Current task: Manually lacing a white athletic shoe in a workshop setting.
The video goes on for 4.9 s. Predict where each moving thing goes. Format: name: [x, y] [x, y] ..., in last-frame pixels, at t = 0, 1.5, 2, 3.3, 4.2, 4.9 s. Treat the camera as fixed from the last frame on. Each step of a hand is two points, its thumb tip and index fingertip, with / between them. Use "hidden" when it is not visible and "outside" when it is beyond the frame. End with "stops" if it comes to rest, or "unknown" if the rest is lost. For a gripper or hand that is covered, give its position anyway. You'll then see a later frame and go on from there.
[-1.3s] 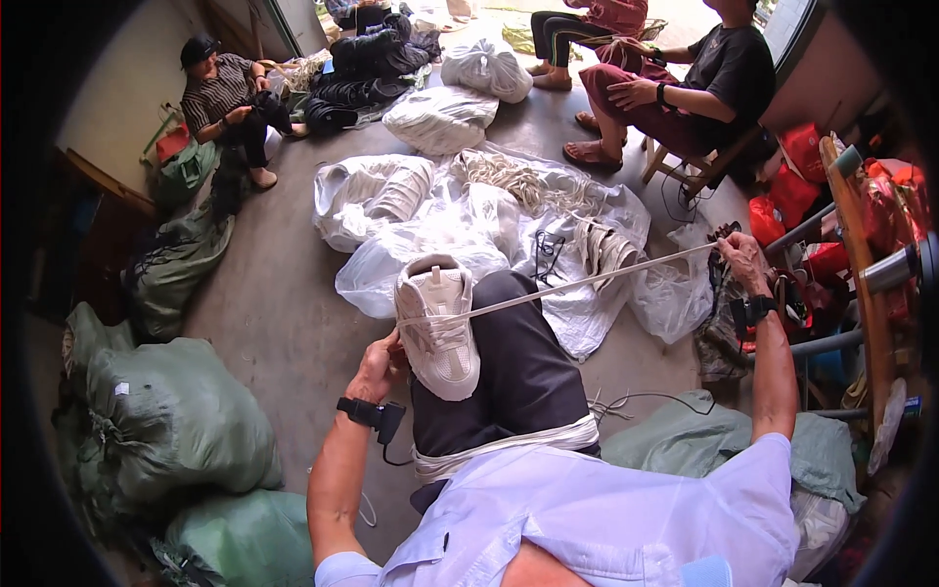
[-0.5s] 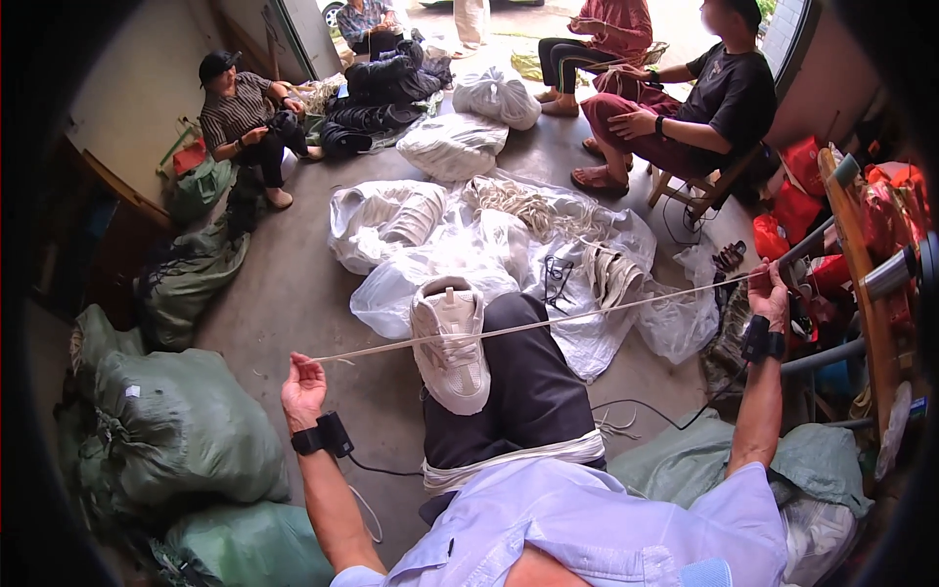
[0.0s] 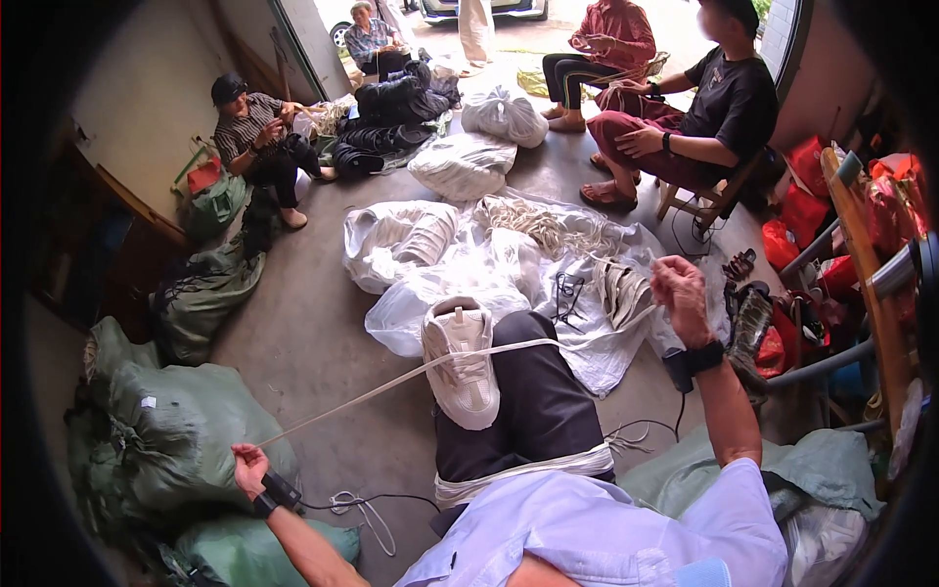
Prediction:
left hand: [231, 446]/[229, 443] [412, 360]/[419, 359] [436, 364]/[439, 369] [446, 367]/[441, 362] [440, 326]/[438, 333] [440, 321]/[441, 326]
right hand: [657, 262]/[653, 266] [501, 351]/[503, 347] [492, 356]/[495, 350] [474, 354]/[483, 348] [470, 341]/[473, 338] [489, 357]/[491, 355]

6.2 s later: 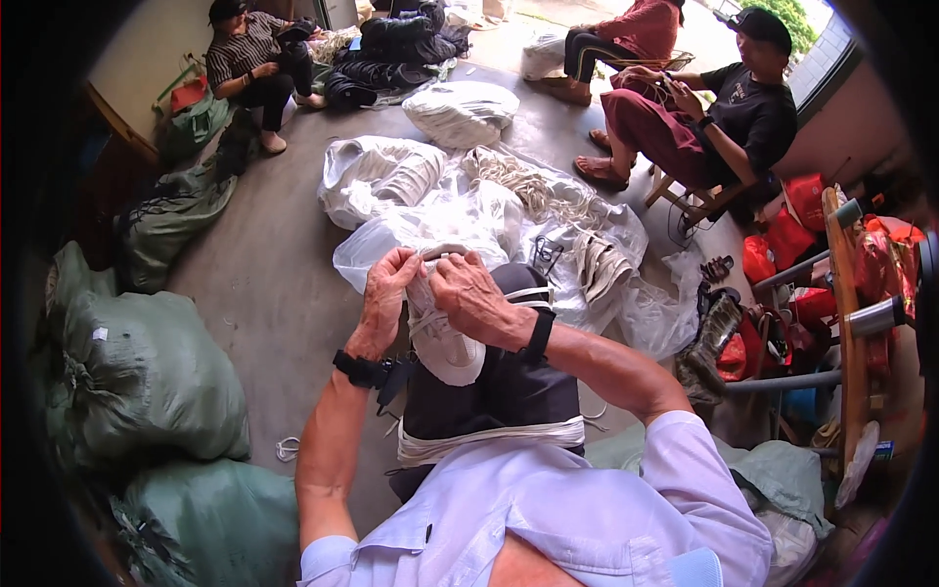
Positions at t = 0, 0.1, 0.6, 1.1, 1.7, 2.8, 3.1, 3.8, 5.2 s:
white shoelace: [431, 314] [431, 319] [446, 310] [452, 319] [452, 307] [446, 315] stops
left hand: [415, 257]/[420, 262] [413, 258]/[419, 263] [425, 261]/[427, 268] [432, 289]/[427, 266] [428, 290]/[424, 293] stops
right hand: [439, 293]/[431, 273] [439, 293]/[426, 268] [429, 231]/[435, 237] [404, 265]/[413, 257] [469, 297]/[472, 290] [470, 300]/[472, 289] [459, 311]/[466, 307] [468, 307]/[470, 300] [465, 307]/[471, 303]

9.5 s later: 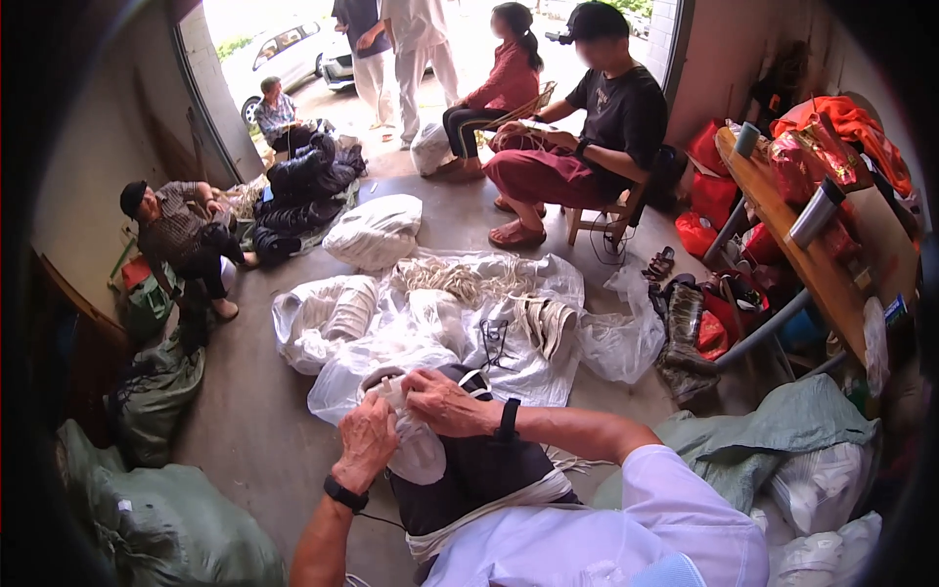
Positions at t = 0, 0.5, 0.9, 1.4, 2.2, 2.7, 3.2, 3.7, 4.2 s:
white shoelace: [406, 423] [407, 417] [408, 421] [417, 407] [405, 416] [405, 417] [407, 415] [419, 405] [404, 412]
left hand: [392, 415]/[389, 415] [392, 407]/[390, 408] [390, 410]/[384, 409] [379, 405]/[375, 406] [384, 440]/[386, 444] [390, 441]/[390, 443] [354, 428]/[372, 427] [368, 424]/[380, 433] [374, 406]/[375, 388]
right hand: [416, 412]/[417, 408] [410, 404]/[412, 395] [409, 405]/[414, 399] [573, 276]/[579, 277] [436, 386]/[437, 380] [436, 389]/[438, 385] [442, 385]/[446, 381] [487, 347]/[491, 342] [436, 411]/[441, 404]

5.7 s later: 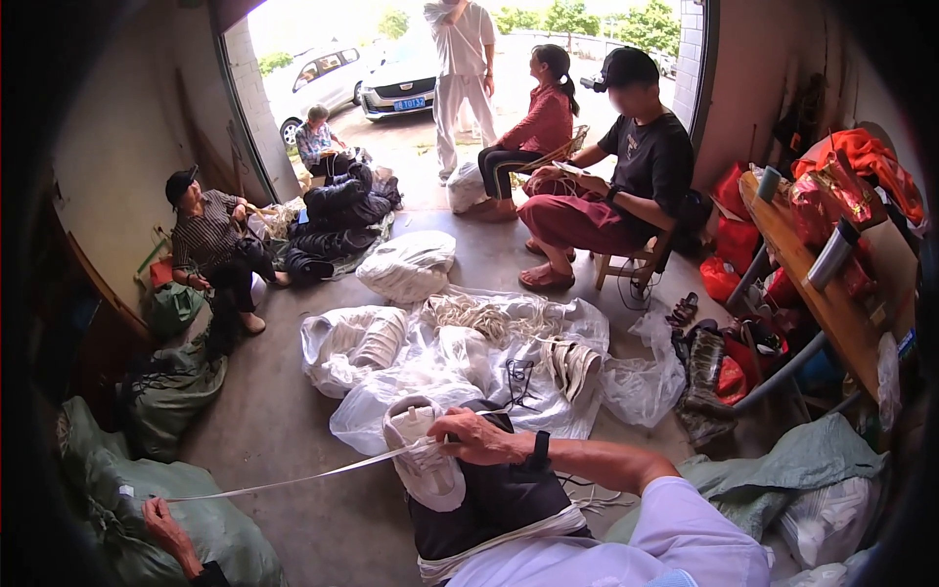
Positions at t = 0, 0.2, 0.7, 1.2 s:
white shoelace: [408, 449] [410, 448] [410, 449] [430, 445]
left hand: [159, 499]/[160, 505] [172, 504]/[173, 509] [231, 505]/[224, 499] [408, 450]/[404, 434]
right hand: [445, 454]/[435, 442] [447, 436]/[441, 419] [449, 439]/[456, 435] [464, 439]/[468, 435]

